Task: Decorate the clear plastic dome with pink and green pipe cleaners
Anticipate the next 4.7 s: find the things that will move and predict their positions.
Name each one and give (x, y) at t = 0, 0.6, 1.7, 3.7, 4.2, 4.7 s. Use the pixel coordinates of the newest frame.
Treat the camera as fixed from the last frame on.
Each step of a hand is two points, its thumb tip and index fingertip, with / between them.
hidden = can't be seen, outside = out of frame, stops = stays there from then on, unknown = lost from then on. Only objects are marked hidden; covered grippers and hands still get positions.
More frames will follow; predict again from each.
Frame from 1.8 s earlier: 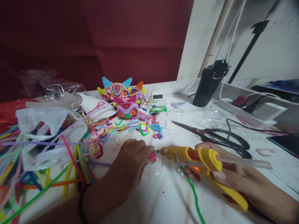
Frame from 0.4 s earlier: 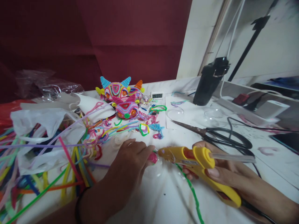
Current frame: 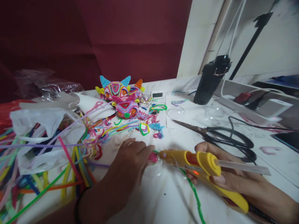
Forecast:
yellow hot glue gun: (200, 166) (202, 166) (205, 172) (200, 165) (197, 163) (205, 171)
right hand: (208, 176)/(198, 158) (210, 174)/(200, 156) (215, 181)/(205, 162) (209, 174)/(201, 154) (208, 172)/(201, 154) (217, 182)/(208, 161)

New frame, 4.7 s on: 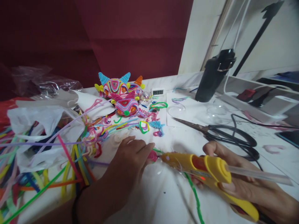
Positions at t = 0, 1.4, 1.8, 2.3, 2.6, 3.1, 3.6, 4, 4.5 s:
yellow hot glue gun: (206, 170) hidden (196, 156) (204, 158) stops
long green pipe cleaner: (193, 188) (191, 181) (187, 187) (190, 200) (197, 217) (161, 158) (158, 159) (157, 157) outside
left hand: (149, 154)/(156, 147) (147, 156)/(156, 147) (146, 157)/(155, 146) (148, 156)/(156, 147) (149, 155)/(157, 147) (152, 154)/(157, 154) (151, 155)/(156, 159) (151, 155)/(155, 161) (151, 155)/(150, 164)

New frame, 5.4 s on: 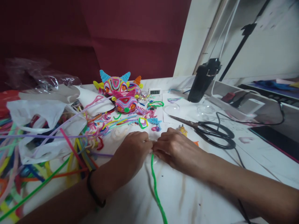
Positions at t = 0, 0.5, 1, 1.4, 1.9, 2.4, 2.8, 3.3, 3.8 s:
long green pipe cleaner: (155, 187) (152, 187) (152, 189) (162, 192) (170, 185) (170, 182) (166, 186) (168, 188) (169, 203)
clear plastic dome with pink coil: (152, 148) (151, 148) (147, 148) (149, 149) (152, 151) (152, 152) (151, 155) (152, 158) (153, 159)
left hand: (146, 147)/(145, 156) (148, 141)/(151, 139) (145, 158)/(149, 138) (150, 159)/(147, 143) (155, 151)/(148, 146) (155, 151)/(160, 149) (154, 150)/(160, 149) (154, 152)/(162, 152) (153, 164)/(161, 151)
right hand: (155, 151)/(156, 155) (152, 145)/(150, 142) (153, 145)/(148, 146) (153, 149)/(149, 145) (159, 150)/(151, 150) (160, 148)/(153, 138) (164, 148)/(163, 149) (163, 153)/(162, 159) (166, 169)/(158, 165)

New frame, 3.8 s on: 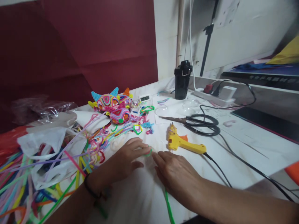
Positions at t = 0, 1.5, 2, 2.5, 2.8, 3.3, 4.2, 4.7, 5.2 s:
long green pipe cleaner: (166, 196) (169, 173) (166, 164) (166, 163) (165, 161) (167, 163) (173, 185) (173, 184) hidden
clear plastic dome with pink coil: (147, 161) (151, 159) (151, 157) (151, 157) (151, 155) (150, 153) (147, 157) (146, 153) (146, 153)
left hand: (147, 165)/(154, 152) (144, 160)/(152, 148) (147, 158)/(152, 147) (147, 158)/(151, 147) (146, 158)/(151, 145) (144, 157)/(149, 145) (145, 160)/(146, 145) (144, 161)/(145, 150) (144, 161)/(145, 150)
right hand: (162, 167)/(155, 165) (196, 147)/(188, 138) (208, 134)/(196, 127) (223, 120)/(215, 116) (215, 125)/(207, 121) (196, 144)/(186, 134) (151, 161)/(146, 154) (152, 161)/(145, 153) (150, 159)/(145, 154)

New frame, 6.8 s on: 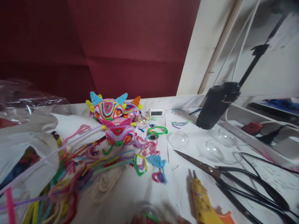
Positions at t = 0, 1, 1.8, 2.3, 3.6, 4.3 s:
yellow hot glue gun: (208, 208) (208, 208) (208, 208) (208, 208) hidden outside
long green pipe cleaner: hidden (153, 217) outside hidden outside outside

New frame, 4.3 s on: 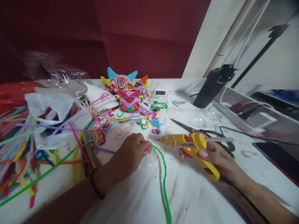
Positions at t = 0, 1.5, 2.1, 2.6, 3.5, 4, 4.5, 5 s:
yellow hot glue gun: (192, 148) (188, 152) (190, 157) (188, 155) (190, 161) (189, 157) stops
right hand: (200, 149)/(188, 143) (194, 156)/(188, 145) (196, 162)/(191, 146) (194, 157)/(190, 144) (198, 166)/(194, 151) (195, 160)/(194, 147) (194, 159)/(194, 147) unknown

